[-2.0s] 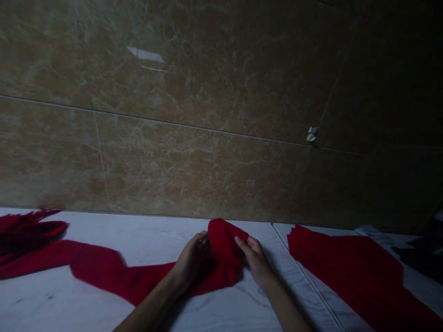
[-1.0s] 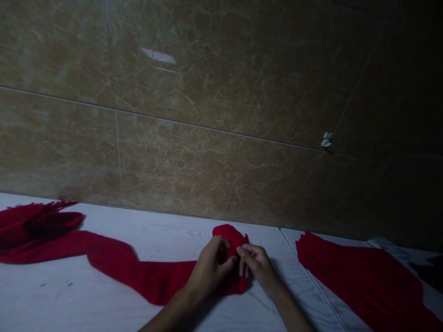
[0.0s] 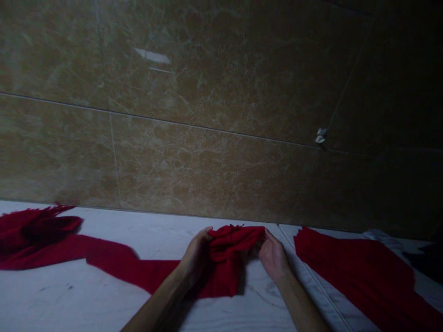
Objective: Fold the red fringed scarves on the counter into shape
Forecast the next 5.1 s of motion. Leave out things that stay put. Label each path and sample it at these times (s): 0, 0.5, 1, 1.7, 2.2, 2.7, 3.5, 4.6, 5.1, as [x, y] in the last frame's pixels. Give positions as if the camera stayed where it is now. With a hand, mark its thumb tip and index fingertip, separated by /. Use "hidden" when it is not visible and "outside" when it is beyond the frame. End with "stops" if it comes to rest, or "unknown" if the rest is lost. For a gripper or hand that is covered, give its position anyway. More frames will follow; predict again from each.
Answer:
long red fringed scarf: [228, 251] [229, 251] [233, 246] [230, 252] [233, 240] [230, 242] [228, 245] [220, 243] [233, 251]
left hand: [217, 236]/[221, 231] [208, 224]/[215, 227] [208, 223]/[215, 228] [220, 239]/[211, 253] [223, 236]/[223, 244] [231, 250]/[230, 238] [230, 252]/[227, 237] [203, 221]/[208, 226] [230, 245]/[228, 240]
right hand: [262, 225]/[257, 229] [266, 226]/[260, 226] [264, 226]/[258, 229] [242, 240]/[251, 251] [266, 224]/[260, 229] [239, 247]/[238, 253] [235, 244]/[235, 250] [260, 227]/[253, 229] [250, 233]/[245, 230]

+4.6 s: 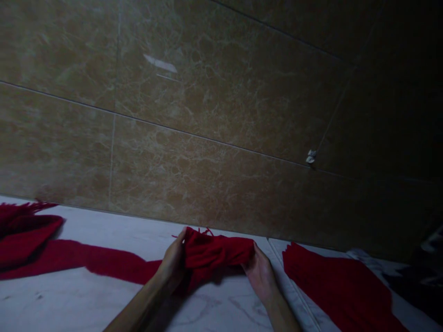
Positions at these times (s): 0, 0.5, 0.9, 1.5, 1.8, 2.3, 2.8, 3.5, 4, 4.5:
long red fringed scarf: [211, 255] [224, 265] [224, 257] [219, 251] [222, 254] [219, 256] [215, 261] [219, 250] [207, 252] [220, 266]
left hand: [196, 231]/[201, 236] [221, 258]/[219, 252] [227, 287]/[223, 266] [212, 250]/[215, 241] [222, 263]/[219, 246] [207, 256]/[210, 250] [213, 246]/[211, 233] [217, 259]/[219, 252] [185, 228]/[187, 231] [208, 263]/[207, 263]
right hand: [251, 240]/[244, 243] [242, 246]/[237, 243] [253, 239]/[245, 236] [235, 254]/[229, 249] [242, 245]/[234, 244] [250, 243]/[247, 239] [233, 261]/[220, 267] [230, 256]/[234, 245] [237, 254]/[238, 242] [259, 242]/[253, 238]

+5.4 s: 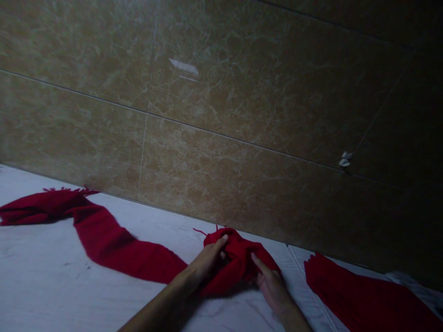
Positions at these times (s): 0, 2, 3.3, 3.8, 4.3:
long red fringed scarf: [234, 262] [239, 255] [235, 260] [237, 252] [237, 258]
left hand: [227, 235]/[226, 256] [228, 249]/[228, 251] [231, 244]/[234, 240] [217, 244]/[223, 243] unknown
right hand: [251, 254]/[246, 253] [281, 246]/[274, 243] [260, 255]/[267, 273] [286, 246]/[289, 268] [274, 245]/[270, 245]

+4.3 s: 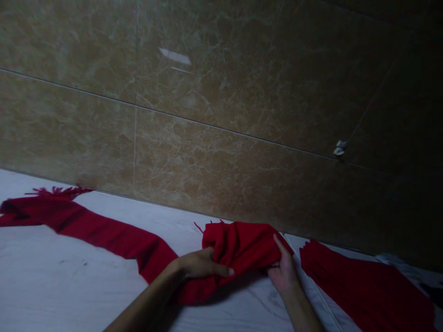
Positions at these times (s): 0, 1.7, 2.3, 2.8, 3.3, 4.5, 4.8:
long red fringed scarf: [235, 249] [236, 255] [229, 241] [234, 247] [228, 240] [231, 245] [237, 246]
right hand: [270, 234]/[267, 235] [264, 238]/[264, 237] [254, 243]/[248, 250] [238, 257]/[237, 251] [252, 242]/[241, 245] [258, 245]/[255, 247] [242, 265]/[241, 274]

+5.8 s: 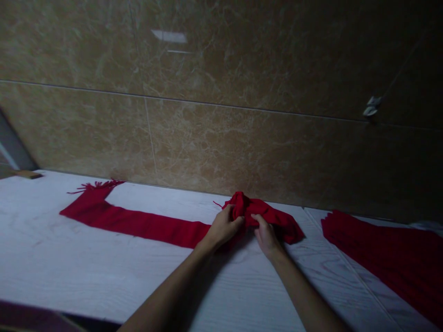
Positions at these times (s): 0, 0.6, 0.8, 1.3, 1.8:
long red fringed scarf: [249, 214] [238, 213] [246, 214] stops
left hand: [242, 219]/[242, 212] [226, 194]/[232, 202] [246, 217]/[244, 209] [244, 221]/[241, 227] [233, 209]/[235, 214]
right hand: [250, 214]/[246, 216] [242, 216]/[239, 222] [251, 212]/[251, 215] [258, 205]/[254, 205] [271, 199]/[265, 201]

